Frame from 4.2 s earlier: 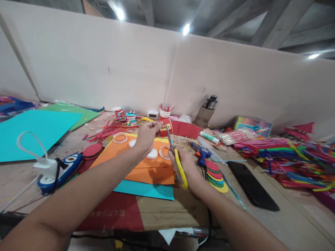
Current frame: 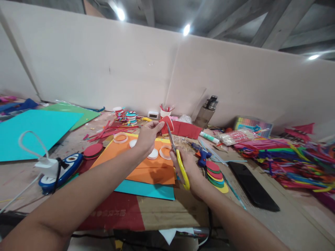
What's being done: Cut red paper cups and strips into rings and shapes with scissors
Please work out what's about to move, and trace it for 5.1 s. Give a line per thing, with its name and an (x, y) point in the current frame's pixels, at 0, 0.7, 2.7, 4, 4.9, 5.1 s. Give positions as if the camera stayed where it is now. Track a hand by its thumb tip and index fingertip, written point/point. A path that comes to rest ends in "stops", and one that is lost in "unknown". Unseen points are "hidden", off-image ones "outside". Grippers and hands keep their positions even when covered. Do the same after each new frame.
red paper cup section: (166, 125) (166, 126) (164, 130) (162, 132) (165, 135) (164, 135)
left hand: (168, 121)/(163, 126) (168, 121)/(162, 126) (166, 125)/(162, 129) (165, 129)/(164, 130) (164, 135)/(163, 135) (164, 135)/(163, 135)

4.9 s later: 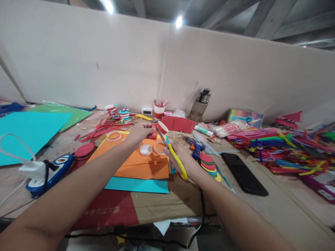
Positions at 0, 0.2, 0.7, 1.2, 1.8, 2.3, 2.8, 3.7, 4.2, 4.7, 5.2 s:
scissors with yellow and red handles: (169, 147) (169, 147) (169, 147) (169, 146) (177, 141) (178, 142) (180, 148) (181, 141) (178, 144) (176, 142) (171, 147)
red paper cup section: (158, 130) (158, 130) (157, 130) (156, 131) (153, 131) (158, 149) (170, 146) (163, 148) (164, 148) (151, 146) (158, 156)
left hand: (157, 130)/(156, 131) (157, 130)/(156, 131) (159, 132)/(159, 130) (157, 134)/(157, 129) (150, 125)/(154, 125) (160, 132)/(165, 138) (167, 148)/(168, 135) (161, 136)/(160, 142) (163, 144)/(159, 138) (157, 137)/(154, 138) (168, 151)/(162, 152)
right hand: (161, 149)/(166, 155) (160, 151)/(165, 155) (161, 152)/(165, 156) (160, 152)/(165, 155) (166, 141)/(169, 142) (166, 146)/(170, 138) (171, 137)/(168, 142) (168, 149)/(172, 137) (165, 154)/(168, 141) (168, 147)/(170, 135) (165, 152)/(165, 142)

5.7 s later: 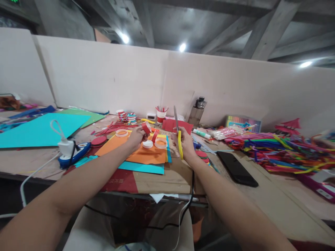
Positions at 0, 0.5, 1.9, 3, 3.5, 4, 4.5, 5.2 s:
red paper cup section: (147, 128) (141, 125) (151, 152) (152, 155) stops
white paper cup bottom: (148, 144) (148, 144) hidden (150, 123) (163, 122) (163, 126) (162, 126) (160, 124)
left hand: (150, 132)/(148, 131) (144, 129)/(143, 128) (153, 151)/(153, 150) (147, 118)/(150, 118) (160, 119)/(162, 114) (164, 130)/(162, 119) (163, 129)/(161, 118) (159, 125)/(162, 119)
right hand: (171, 135)/(173, 129) (174, 135)/(173, 132) (168, 139)/(169, 135) (168, 139)/(167, 132) (171, 136)/(173, 131) stops

